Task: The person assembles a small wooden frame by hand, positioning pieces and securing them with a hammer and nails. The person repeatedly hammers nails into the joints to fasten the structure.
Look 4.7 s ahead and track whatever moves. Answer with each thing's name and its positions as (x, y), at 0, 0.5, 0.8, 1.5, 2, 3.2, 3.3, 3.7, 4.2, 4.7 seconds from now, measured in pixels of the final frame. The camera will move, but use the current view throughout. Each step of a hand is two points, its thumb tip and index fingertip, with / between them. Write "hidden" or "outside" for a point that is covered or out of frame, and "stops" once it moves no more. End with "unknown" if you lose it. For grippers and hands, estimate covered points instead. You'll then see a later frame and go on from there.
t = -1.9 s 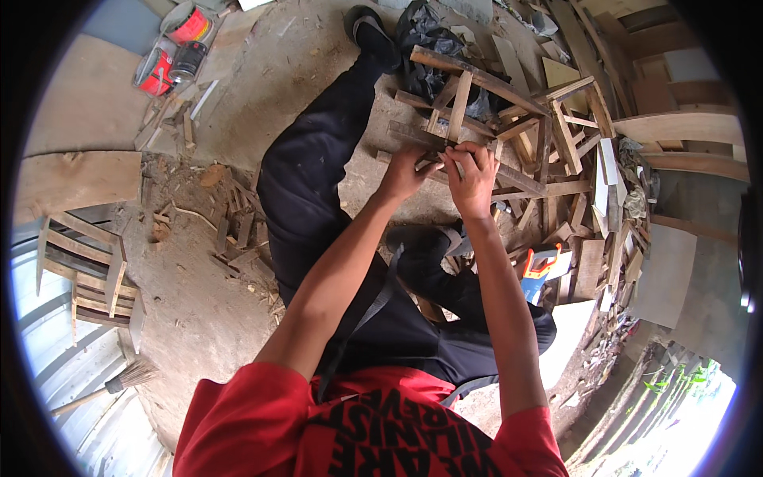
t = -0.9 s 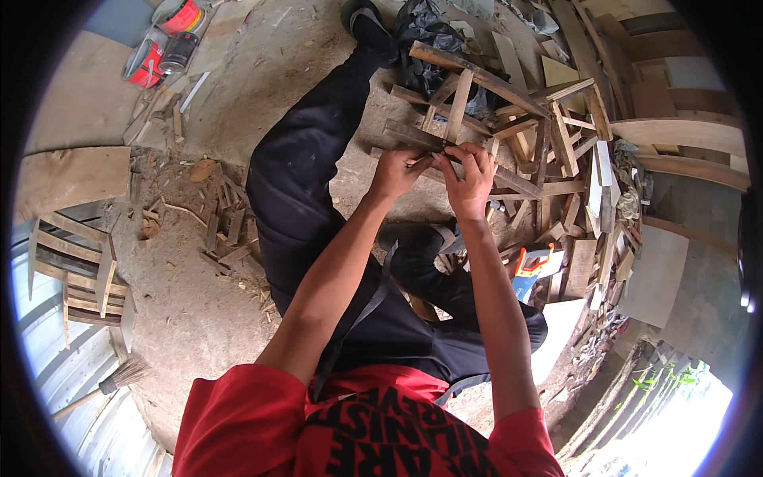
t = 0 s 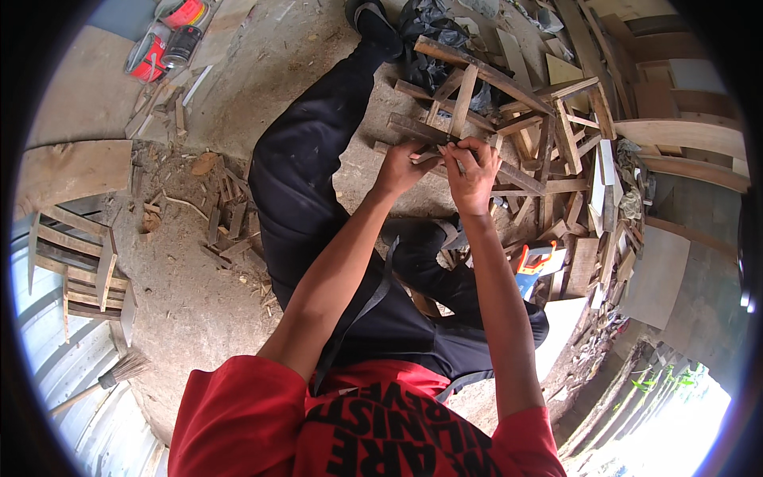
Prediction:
claw hammer with wooden handle: hidden (472, 248) (472, 248) (472, 248) (472, 248) (472, 248) (472, 248) (472, 248) (493, 221) (560, 251)
small metal nail: (440, 149) (460, 133) (458, 135) (454, 136) (452, 134) (441, 129) stops
left hand: (438, 159)/(439, 141) (443, 156)/(442, 143) (444, 156)/(444, 140) (441, 157)/(441, 141) (442, 158)/(441, 140) (435, 139)/(440, 131) (436, 138)/(440, 134) (436, 137)/(434, 132) stops
right hand: (448, 152)/(451, 150) (462, 136)/(468, 133) (462, 137)/(468, 133) (460, 137)/(466, 133) (461, 135)/(468, 131) (452, 135)/(455, 130) (452, 139)/(458, 131) (502, 221)/(507, 221) (466, 236)/(474, 236) (512, 248)/(504, 252)

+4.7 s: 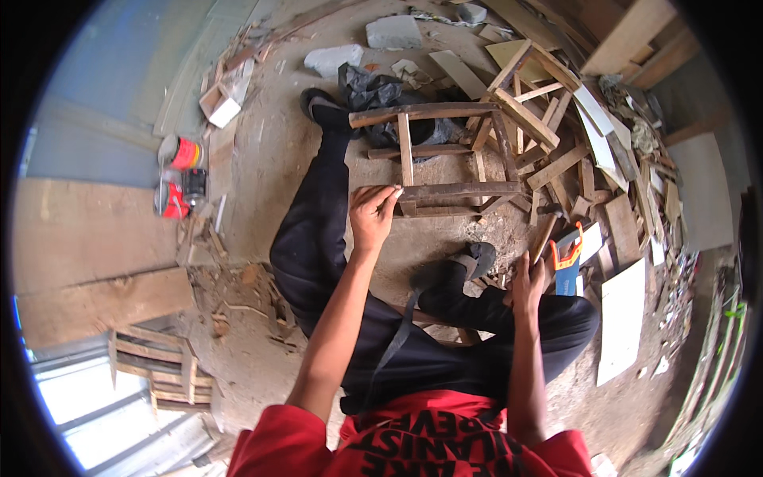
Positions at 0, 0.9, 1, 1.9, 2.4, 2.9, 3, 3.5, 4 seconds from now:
claw hammer with wooden handle: (542, 241) (380, 208) (379, 215) (396, 203) (395, 211) (386, 212) (382, 213) (388, 221) (384, 220)
left hand: (397, 193)/(395, 188) (406, 195)/(402, 191) (407, 196)/(403, 191) (407, 195)/(405, 190) (402, 195)/(403, 189) (397, 171)/(386, 192) (399, 171)/(388, 192) (398, 189)/(401, 181) (407, 194)/(402, 190)
right hand: (526, 253)/(522, 260) (446, 263)/(453, 245) (447, 263)/(454, 246) (449, 257)/(457, 239) (447, 257)/(458, 248) (448, 261)/(459, 252) (447, 261)/(458, 251) (453, 261)/(463, 255) (446, 261)/(456, 258)

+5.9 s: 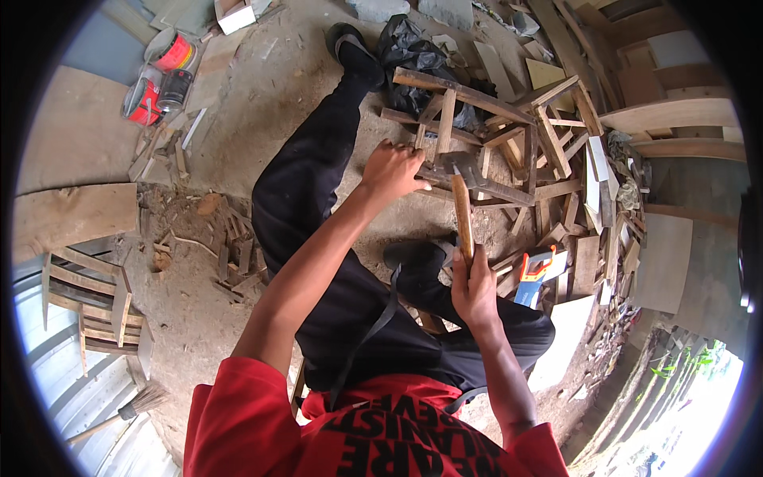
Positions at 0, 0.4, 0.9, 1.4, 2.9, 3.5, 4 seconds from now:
claw hammer with wooden handle: (463, 209) (549, 207) (466, 200) (478, 209) (478, 200) (467, 227) (458, 231)
left hand: (427, 187)/(414, 159) (425, 182)/(413, 156) (409, 173)/(408, 158) (412, 172)/(406, 160) (429, 178)/(406, 159) (441, 171)/(410, 162) (438, 168)/(410, 163)
right hand: (459, 254)/(467, 259) (488, 248)/(492, 242) (463, 243)/(472, 246) (465, 252)/(471, 252) (464, 238)/(443, 253) (453, 260)/(445, 257) (443, 251)/(445, 244)

